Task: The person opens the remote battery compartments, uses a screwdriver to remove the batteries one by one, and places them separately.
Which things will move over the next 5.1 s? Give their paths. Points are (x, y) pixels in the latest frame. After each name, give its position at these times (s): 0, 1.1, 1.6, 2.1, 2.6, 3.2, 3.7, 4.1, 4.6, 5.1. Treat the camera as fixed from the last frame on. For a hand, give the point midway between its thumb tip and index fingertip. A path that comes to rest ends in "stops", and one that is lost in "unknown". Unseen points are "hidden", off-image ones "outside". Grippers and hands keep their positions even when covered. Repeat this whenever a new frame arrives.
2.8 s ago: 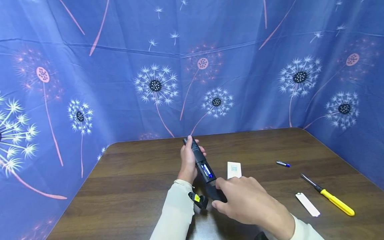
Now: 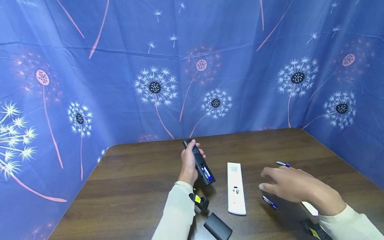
yellow-handled screwdriver: (327, 193) (327, 193) (324, 192) (321, 191) (303, 178) (275, 174) (257, 175) (244, 179) (234, 178) (234, 178)
right hand: (265, 186) (326, 191) unknown

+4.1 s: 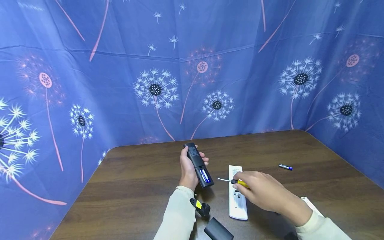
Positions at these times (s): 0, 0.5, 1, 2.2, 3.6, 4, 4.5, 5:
yellow-handled screwdriver: (243, 183) (234, 183) (234, 182) (233, 181) stops
right hand: (238, 186) (230, 187) (229, 186) (228, 184) (226, 183) stops

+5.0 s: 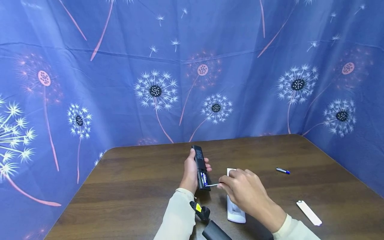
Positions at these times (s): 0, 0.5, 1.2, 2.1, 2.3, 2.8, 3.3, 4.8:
blue and silver battery: (205, 179) (204, 179) (204, 178) (206, 179) (206, 178) (211, 184) (222, 192) (222, 192)

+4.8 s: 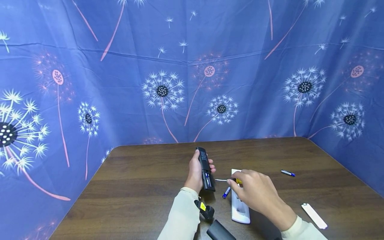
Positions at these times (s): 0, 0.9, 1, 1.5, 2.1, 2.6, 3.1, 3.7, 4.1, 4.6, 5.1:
yellow-handled screwdriver: (241, 181) (233, 175) (233, 175) (231, 173) (230, 166) stops
right hand: (234, 183) (226, 176) (225, 176) (224, 174) (221, 170) stops

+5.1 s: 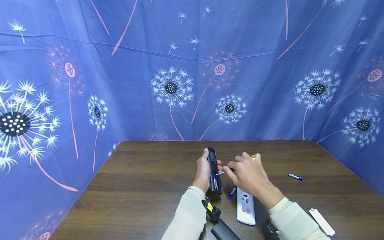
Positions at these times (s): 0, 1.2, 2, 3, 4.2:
yellow-handled screwdriver: (236, 167) (242, 168) (246, 170) (250, 177) (251, 183)
blue and silver battery: (216, 182) (218, 181) (220, 182) (222, 186) (224, 190)
right hand: (230, 170) (236, 171) (240, 173) (244, 181) (245, 188)

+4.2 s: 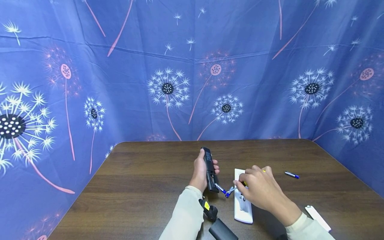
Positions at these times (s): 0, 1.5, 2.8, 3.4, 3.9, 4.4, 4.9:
yellow-handled screwdriver: (247, 181) (246, 183) (250, 181) (257, 180) (265, 182) (270, 185) (278, 184)
right hand: (242, 187) (238, 189) (247, 183) (254, 181) (262, 181) (267, 183) (276, 183)

